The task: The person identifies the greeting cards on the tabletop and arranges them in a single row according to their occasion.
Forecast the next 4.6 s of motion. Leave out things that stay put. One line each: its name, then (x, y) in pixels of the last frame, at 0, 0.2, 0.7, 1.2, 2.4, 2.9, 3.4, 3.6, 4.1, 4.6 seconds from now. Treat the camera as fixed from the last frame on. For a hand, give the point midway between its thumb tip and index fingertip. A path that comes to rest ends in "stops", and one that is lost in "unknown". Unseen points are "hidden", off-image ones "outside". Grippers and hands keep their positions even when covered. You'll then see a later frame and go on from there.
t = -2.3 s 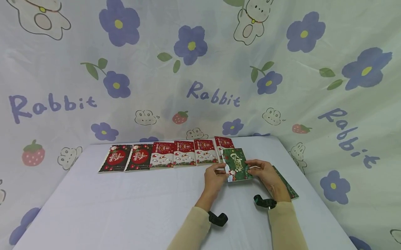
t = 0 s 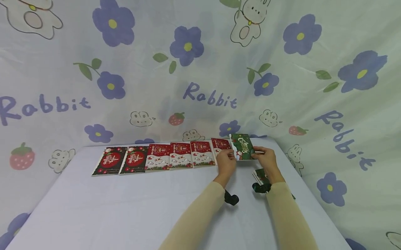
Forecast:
left hand: (228, 156) (230, 157) (234, 159) (234, 160) (235, 160) (236, 159) (237, 160) (237, 162) (243, 169) (250, 176)
right hand: (247, 152) (248, 152) (249, 152) (247, 154) (247, 155) (247, 155) (247, 153) (248, 152) (252, 153) (260, 161)

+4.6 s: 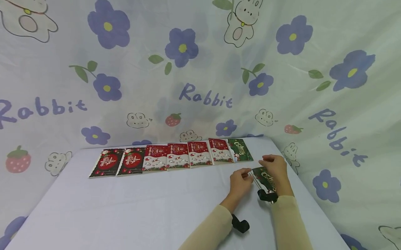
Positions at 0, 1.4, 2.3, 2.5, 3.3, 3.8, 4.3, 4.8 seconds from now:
green Christmas card: (266, 181) (269, 182) (265, 185) (264, 185) (261, 181) (263, 175) (263, 175) (260, 171)
left hand: (247, 175) (249, 178) (244, 179) (243, 179) (240, 174) (248, 178) (249, 183) (246, 179)
right hand: (256, 160) (264, 172) (260, 173) (259, 173) (257, 169) (262, 165) stops

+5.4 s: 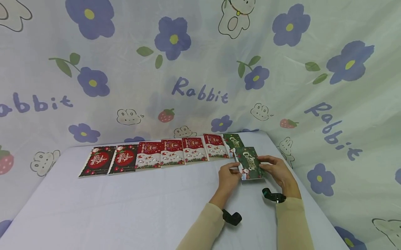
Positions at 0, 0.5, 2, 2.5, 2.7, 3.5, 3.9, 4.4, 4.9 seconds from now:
green Christmas card: (249, 163) (246, 161) (247, 154) (250, 144) (251, 142) stops
left hand: (236, 171) (232, 169) (232, 166) (240, 157) (243, 155) (248, 153) stops
right hand: (253, 162) (250, 165) (252, 159) (257, 149) (258, 147) stops

